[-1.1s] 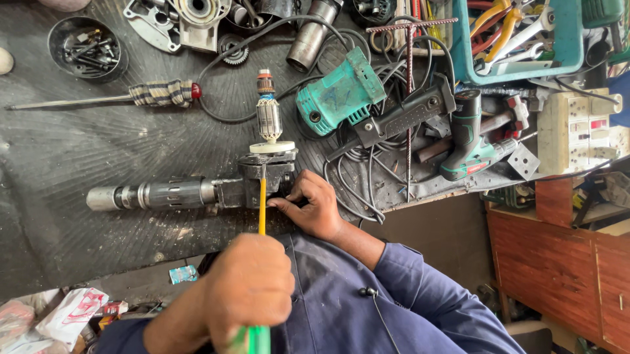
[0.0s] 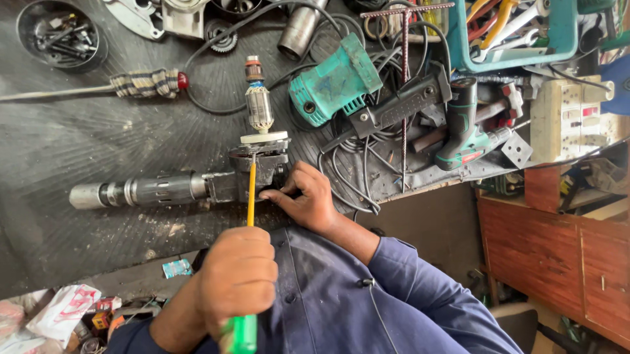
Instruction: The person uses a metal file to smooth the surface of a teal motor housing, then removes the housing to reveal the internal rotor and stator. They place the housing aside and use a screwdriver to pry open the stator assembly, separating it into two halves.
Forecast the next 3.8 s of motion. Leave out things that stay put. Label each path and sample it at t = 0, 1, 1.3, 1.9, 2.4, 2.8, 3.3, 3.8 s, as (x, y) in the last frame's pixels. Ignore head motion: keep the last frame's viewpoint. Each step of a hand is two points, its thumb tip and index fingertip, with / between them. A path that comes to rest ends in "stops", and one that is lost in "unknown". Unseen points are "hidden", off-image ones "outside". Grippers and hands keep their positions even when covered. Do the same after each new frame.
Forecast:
green-handled screwdriver with yellow shaft: (250, 224) (225, 219) (217, 208) (197, 209) (175, 205) (145, 195) (96, 188) (165, 199)
dark drill gearbox with barrel and chuck: (185, 189) (186, 191) (185, 195) (182, 192) (200, 188) (215, 195) (213, 203) (226, 199)
left hand: (261, 344)/(255, 296) (241, 336)/(237, 282) (247, 317)/(235, 271) (256, 310)/(228, 272) (41, 301)/(144, 250) (18, 228)/(90, 218) outside/(29, 214) (36, 178)/(103, 208)
right hand: (264, 195)/(293, 192) (266, 204)/(297, 198) (266, 207)/(295, 199) (267, 203)/(296, 197) (277, 199)/(307, 197) (284, 211)/(309, 209) (298, 218)/(303, 214) (304, 212)/(305, 200)

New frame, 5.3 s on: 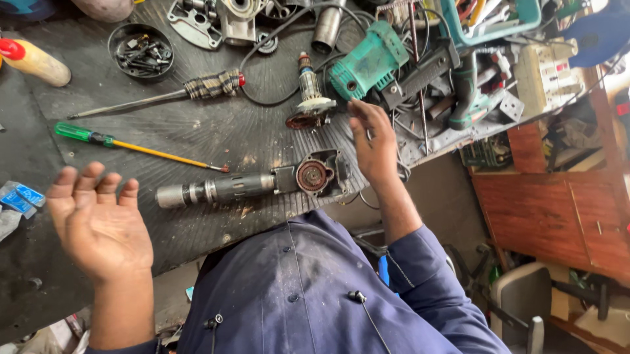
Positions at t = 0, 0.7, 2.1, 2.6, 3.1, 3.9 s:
motor rotor with white fan and end plate: (310, 94) (305, 112) (363, 234) (380, 192) (376, 167) (386, 171)
left hand: (84, 199)/(68, 169) (229, 174)/(226, 159) (313, 243)/(318, 203) (329, 246)/(309, 182) (347, 236)/(321, 206) (365, 221)/(356, 197)
right hand: (353, 121)/(354, 103) (323, 114)/(322, 99) (362, 263)/(354, 185) (403, 211)/(356, 134) (414, 145)/(345, 127) (399, 137)/(331, 139)

